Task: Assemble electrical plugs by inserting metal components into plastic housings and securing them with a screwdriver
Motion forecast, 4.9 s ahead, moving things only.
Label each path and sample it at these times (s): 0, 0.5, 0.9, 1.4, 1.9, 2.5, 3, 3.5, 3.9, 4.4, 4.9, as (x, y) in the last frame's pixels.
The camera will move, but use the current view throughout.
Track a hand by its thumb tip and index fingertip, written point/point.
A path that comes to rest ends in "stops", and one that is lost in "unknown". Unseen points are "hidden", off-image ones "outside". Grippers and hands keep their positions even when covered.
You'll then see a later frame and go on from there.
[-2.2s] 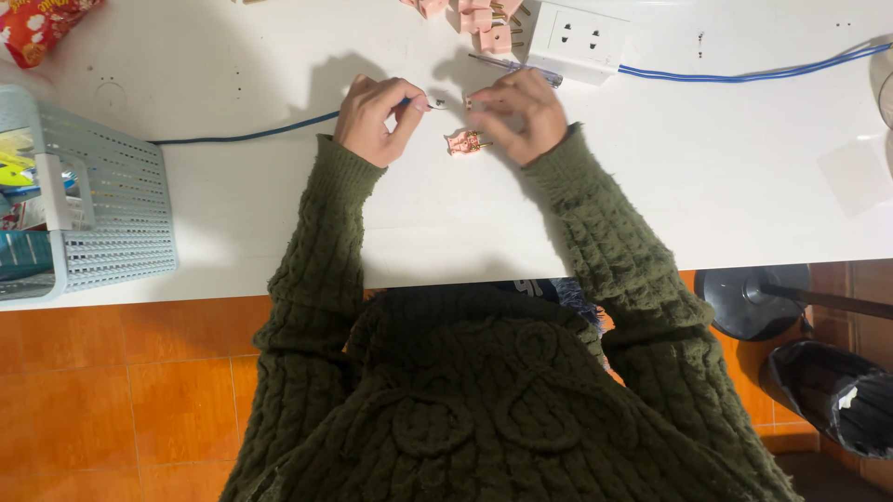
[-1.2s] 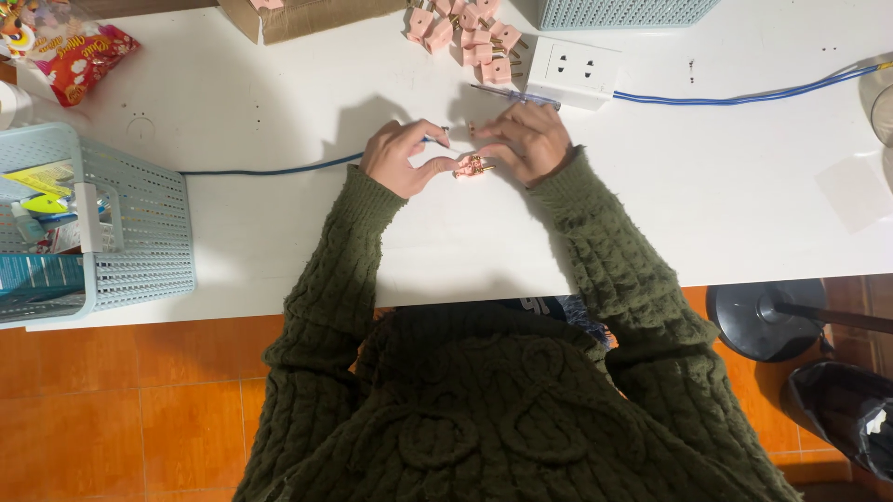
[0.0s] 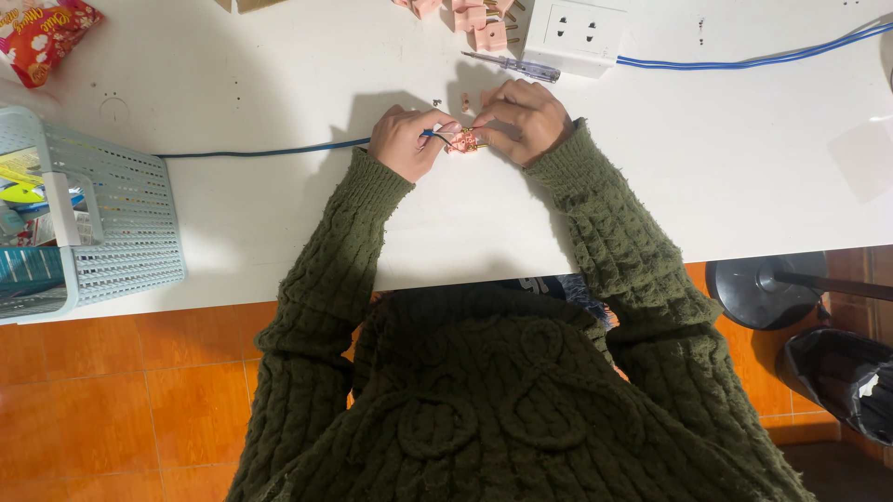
left hand: (447, 128)/(451, 130) (454, 124)/(447, 132) (434, 123)/(433, 135) (443, 125)/(437, 135) (459, 157)/(451, 130) (451, 149)/(453, 141) (451, 151)/(455, 138) (450, 148)/(465, 134) (445, 153)/(448, 136) (444, 151)/(452, 133) (449, 154)/(450, 148)

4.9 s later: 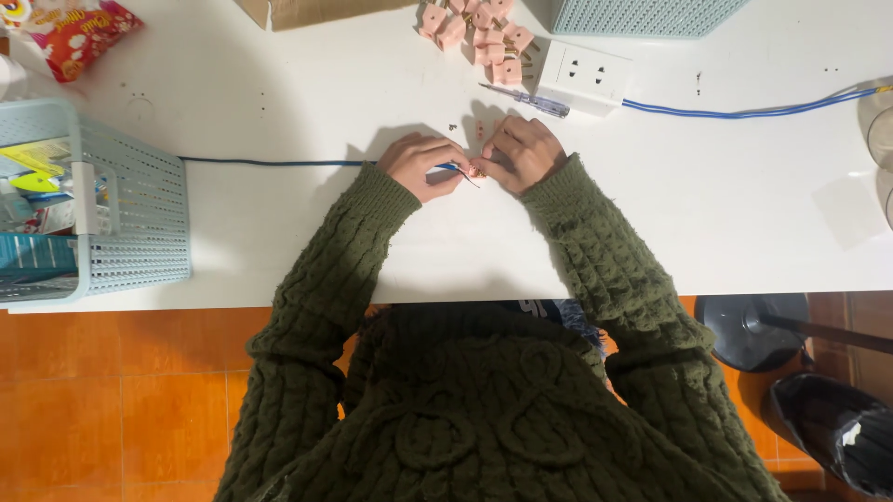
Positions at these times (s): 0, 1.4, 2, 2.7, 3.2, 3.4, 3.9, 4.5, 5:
right hand: (473, 162)/(485, 155) (476, 161)/(485, 154) (478, 160)/(487, 155) (478, 161)/(486, 155) (475, 160)/(485, 155) (473, 162)/(485, 156) (481, 179)/(490, 167) (482, 180)/(488, 168) (478, 172)/(483, 164)

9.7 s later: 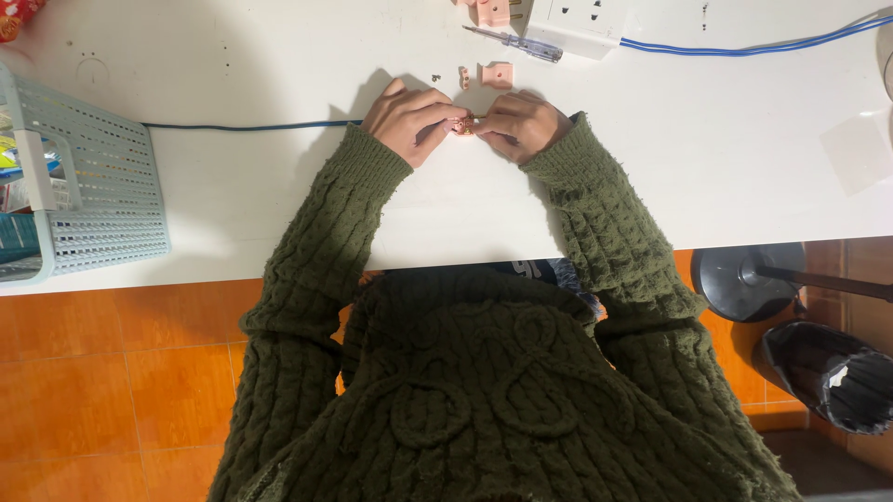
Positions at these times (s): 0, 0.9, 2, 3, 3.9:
left hand: (451, 120)/(464, 113) (455, 124)/(460, 118) (454, 124)/(459, 119) (454, 119)/(464, 102) (468, 134)/(468, 117)
right hand: (478, 132)/(468, 130) (459, 132)/(470, 124) (461, 133)/(474, 122) (474, 121)/(480, 104) (528, 57)/(537, 48)

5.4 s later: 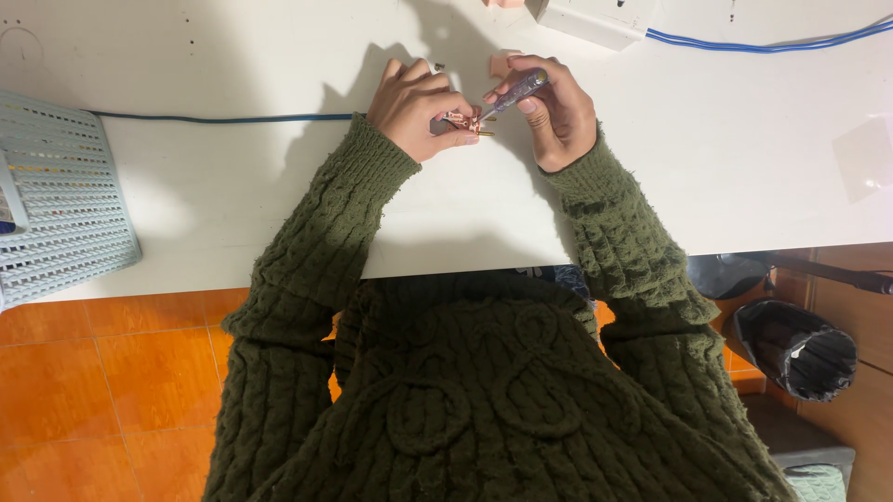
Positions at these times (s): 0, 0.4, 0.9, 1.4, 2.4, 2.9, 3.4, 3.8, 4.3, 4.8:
pink plug base with metal prongs: (466, 124) (466, 122) (467, 123) (466, 121) (467, 119) (469, 117) (455, 84) (463, 82) (459, 84) (405, 15)
pink plug cover: (502, 64) (502, 64) (502, 64) (502, 64) (504, 70) (504, 73) (475, 70) (468, 75) (465, 78) (403, 13)
clear-handled tester screwdriver: (511, 96) (512, 96) (504, 99) (498, 104) (506, 96) (521, 74) (511, 88) (506, 98) (505, 103) (498, 82)
dark blue electrical cable: (272, 119) (270, 119) (271, 119) (272, 119) (275, 121) (276, 122) (271, 120) (272, 112) (269, 108) (235, 87)
brass plug pin: (487, 120) (488, 120) (489, 119) (489, 119) (488, 118) (488, 112) hidden hidden hidden outside
left hand: (478, 141)/(464, 120) (479, 142)/(463, 122) (479, 143)/(462, 121) (481, 141)/(459, 123) (482, 142)/(464, 116) (458, 131)/(453, 109) (456, 106)/(453, 54) (464, 94)/(454, 51) (467, 110)/(454, 52) (396, 21)/outside
right hand: (528, 98)/(515, 63) (528, 98)/(516, 63) (512, 104)/(514, 64) (487, 112)/(493, 92) (512, 89)/(512, 64) (499, 89)/(513, 58) (471, 94)/(474, 55) (459, 95)/(462, 58) (460, 96)/(458, 64) (458, 78)/(453, 66)

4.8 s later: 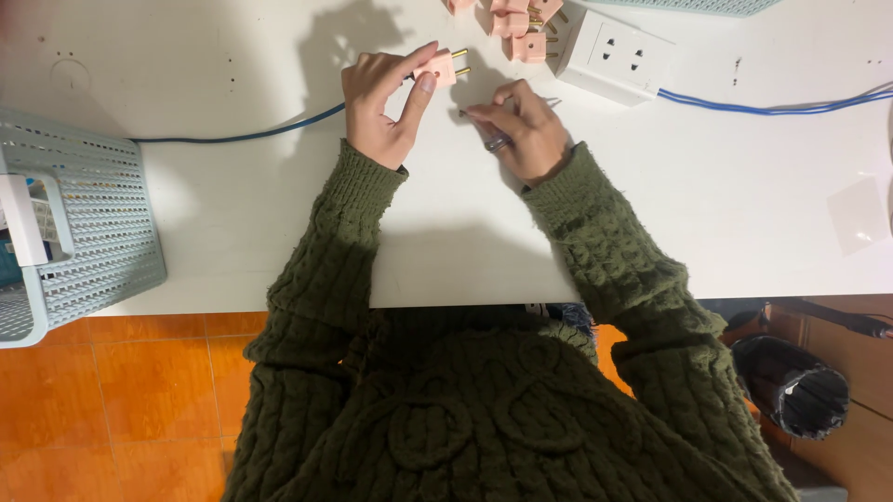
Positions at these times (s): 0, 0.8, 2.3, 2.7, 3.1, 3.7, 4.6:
pink plug base with metal prongs: (437, 72) (455, 95) (480, 117) (454, 93) (449, 77) (465, 85) (477, 108)
pink plug cover: (435, 70) (454, 92) (479, 113) (453, 89) (448, 75) (464, 83) (476, 106)
clear-handled tester screwdriver: (516, 128) (510, 122) (517, 122) (514, 113) (509, 108) (518, 107) (534, 106)
dark blue electrical cable: (276, 131) (283, 131) (293, 141) (286, 154) (286, 149) (282, 153) (280, 161)
brass plug pin: (459, 53) (478, 80) (501, 105) (475, 84) (467, 63) (481, 69) (493, 86)
left hand: (428, 77)/(435, 53) (448, 97)/(462, 72) (480, 125)/(484, 102) (460, 101)/(458, 70) (446, 93)/(439, 64) (466, 99)/(459, 78) (465, 114)/(470, 104)
right hand: (478, 122)/(474, 112) (472, 120)/(473, 112) (477, 117)/(497, 71) (468, 120)/(477, 94) (464, 115)/(470, 102) (473, 108)/(480, 100) (479, 116)/(516, 85)

